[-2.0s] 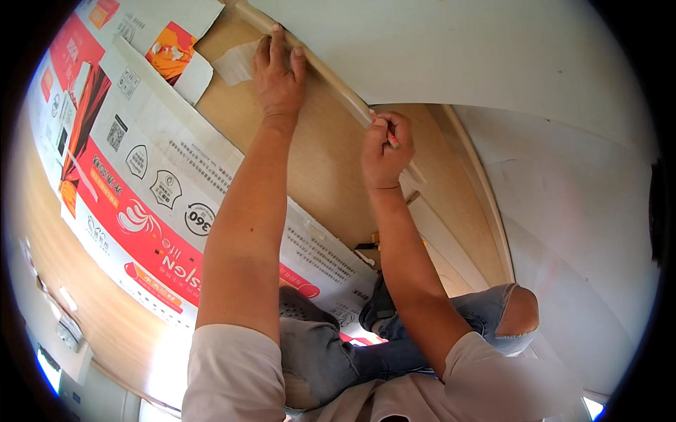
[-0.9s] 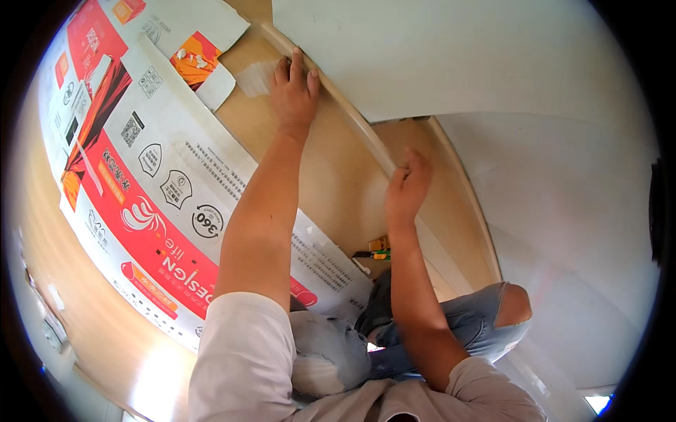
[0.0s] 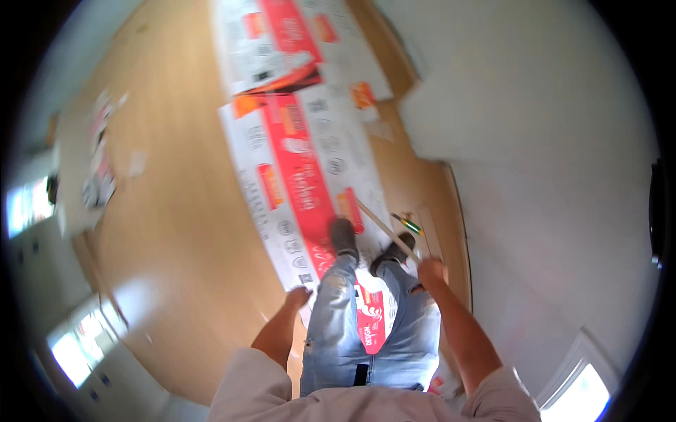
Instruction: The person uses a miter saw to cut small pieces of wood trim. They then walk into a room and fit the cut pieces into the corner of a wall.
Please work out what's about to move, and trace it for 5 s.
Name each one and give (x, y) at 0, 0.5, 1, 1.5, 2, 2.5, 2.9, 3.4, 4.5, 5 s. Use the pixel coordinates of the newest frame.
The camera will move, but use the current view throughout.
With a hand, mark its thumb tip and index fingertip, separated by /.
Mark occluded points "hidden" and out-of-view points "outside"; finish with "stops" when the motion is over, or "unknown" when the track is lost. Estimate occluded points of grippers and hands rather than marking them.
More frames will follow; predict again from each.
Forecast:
long wood trim strip: (393, 235) (297, 250) (143, 278) (138, 280) (117, 284) (111, 292) (107, 291) (72, 276) (42, 225) (42, 214)
left hand: (312, 290)/(305, 294) (272, 295)/(272, 288) (147, 274)/(146, 275) (143, 295)/(151, 295) (120, 293)/(126, 299) (111, 296)/(115, 298) (106, 294)/(110, 297) (71, 277)/(73, 280) (42, 226)/(43, 227) (43, 214)/(43, 215)
right hand: (422, 271)/(425, 271) (354, 276)/(368, 267) (140, 241)/(144, 232) (88, 222)/(91, 217) (132, 180)/(133, 174) (66, 222)/(68, 220) (82, 224)/(84, 223) (72, 221)/(74, 219) (51, 188)/(53, 189) (54, 188)/(54, 189)

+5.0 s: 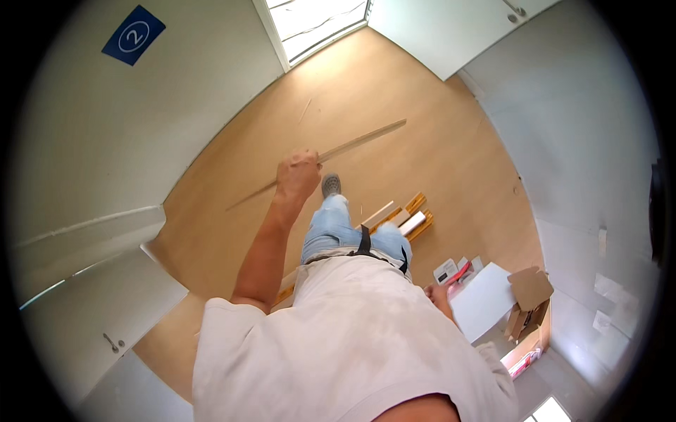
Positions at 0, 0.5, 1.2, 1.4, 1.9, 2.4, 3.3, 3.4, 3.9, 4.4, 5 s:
long wood trim strip: (320, 159) (321, 52) outside outside outside outside (222, 17) stops
left hand: (320, 167)/(312, 164) (319, 56)/(313, 53) outside outside outside outside (219, 20)/(217, 19) (221, 19)/(219, 17) stops
right hand: (428, 286)/(426, 290) (423, 181)/(420, 185) (412, 19)/(411, 23) (383, 23)/(384, 29) outside outside (244, 16)/(249, 16) stops

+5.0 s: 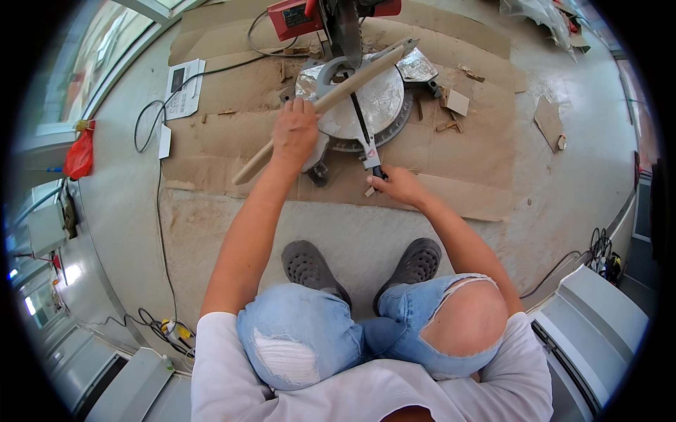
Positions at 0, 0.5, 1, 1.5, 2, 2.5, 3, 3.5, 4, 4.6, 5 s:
long wood trim strip: (321, 105) (323, 103) (322, 102) (319, 103) (315, 105) (321, 102) (320, 103) (305, 110) (311, 114) (310, 115) (294, 125)
red miter saw: (350, 82) (350, 74) (355, 76) (366, 78) (368, 78) (367, 78) (375, 83) (370, 83) (328, 89) (334, 85) (327, 79)
right hand: (371, 177)/(383, 176) outside outside outside outside outside outside outside (425, 53)/(435, 30) (429, 114)/(446, 89) outside

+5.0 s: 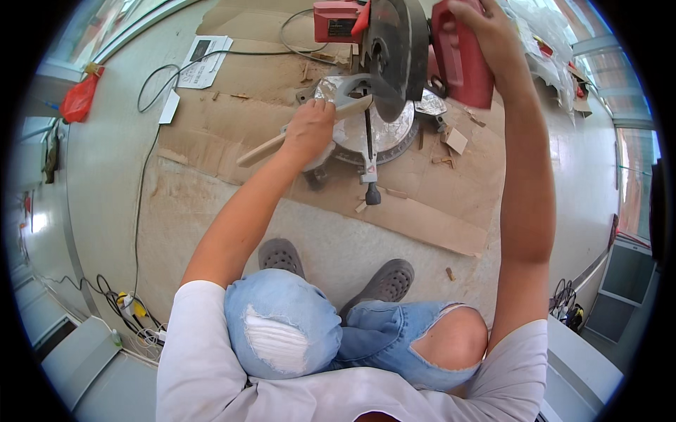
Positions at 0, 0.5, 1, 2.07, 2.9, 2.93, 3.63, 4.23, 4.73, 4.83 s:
long wood trim strip: (308, 126) (304, 128) (306, 127) (324, 119) (331, 119) (332, 119) (324, 120) (321, 116) stops
red miter saw: (370, 90) (369, 90) (368, 92) (368, 95) (365, 90) (366, 90) (362, 91) (361, 96) (364, 102) (364, 101)
short wood trim offcut: hidden (401, 89) (412, 100) (417, 228) stops
left hand: (333, 121)/(329, 114) (330, 124)/(326, 115) (336, 124)/(331, 113) (324, 127)/(322, 117) (328, 127)/(322, 121) (328, 127)/(323, 121) (326, 128)/(321, 119) (321, 123)/(313, 114) stops
right hand: (467, 19)/(462, 15) (467, 27)/(470, 20) (436, 106)/(436, 98) (362, 194)/(364, 195) (432, 166)/(433, 161) (434, 164)/(435, 156) (437, 152)/(442, 122) (427, 162)/(441, 136) (408, 185)/(429, 159) (406, 185)/(425, 161)

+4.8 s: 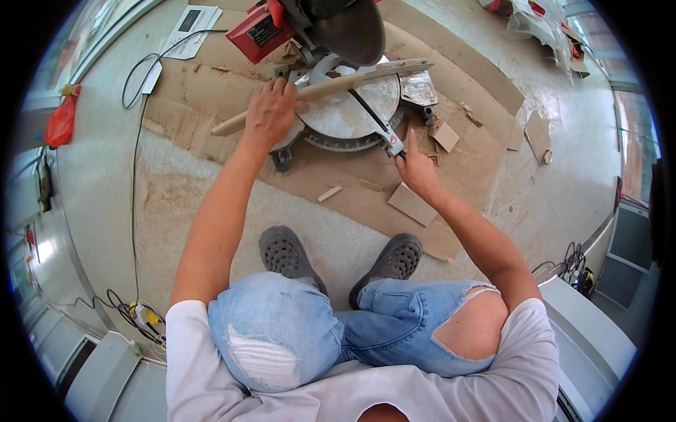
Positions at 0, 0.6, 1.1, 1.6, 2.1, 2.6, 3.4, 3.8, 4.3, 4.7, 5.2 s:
long wood trim strip: (293, 98) (289, 100) (283, 103) (284, 103) (283, 104) (283, 103) (280, 105) (279, 105) (263, 107) (285, 99) (282, 119)
red miter saw: (340, 76) (343, 73) (339, 73) (340, 74) (338, 77) (340, 76) (344, 81) (342, 83) (320, 73) (344, 69) (342, 71)
left hand: (300, 104)/(290, 96) (298, 104)/(290, 97) (295, 106)/(287, 100) (290, 104)/(288, 99) (295, 105)/(289, 99) (292, 103)/(288, 99) (287, 105)/(283, 99) (288, 105)/(283, 100) (287, 106)/(280, 98) (295, 106)/(287, 98) (276, 131)/(273, 124)
right hand: (397, 159)/(415, 131) outside outside outside outside outside (457, 49)/(453, 22) (456, 83)/(457, 59) outside outside (467, 160)/(454, 164)

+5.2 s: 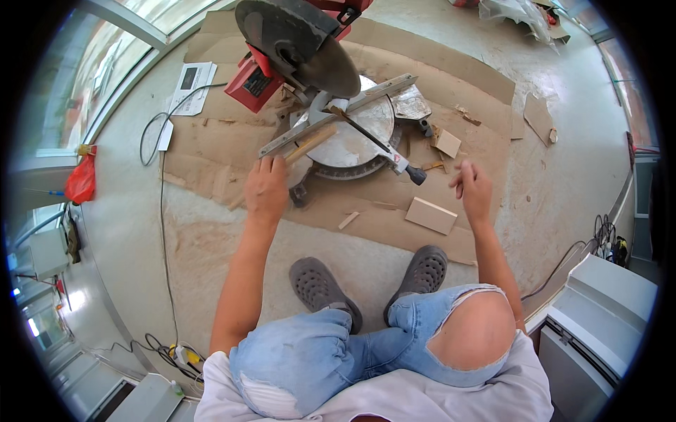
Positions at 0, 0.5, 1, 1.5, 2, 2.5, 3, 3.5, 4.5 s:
long wood trim strip: (287, 159) (314, 176) (349, 231) (395, 240) (442, 130) (382, 87) (382, 85) stops
left hand: (284, 171)/(280, 165) (319, 183)/(307, 177) (349, 238)/(348, 227) (397, 247)/(391, 234) (360, 222)/(352, 215) (374, 267)/(370, 266) (420, 164)/(406, 173) (418, 167)/(399, 168) (354, 211)/(335, 197)
right hand: (466, 159)/(455, 165) (418, 197)/(417, 200) (407, 234)/(408, 221) (443, 246)/(444, 234) (456, 133)/(454, 129) (399, 83)/(399, 75) stops

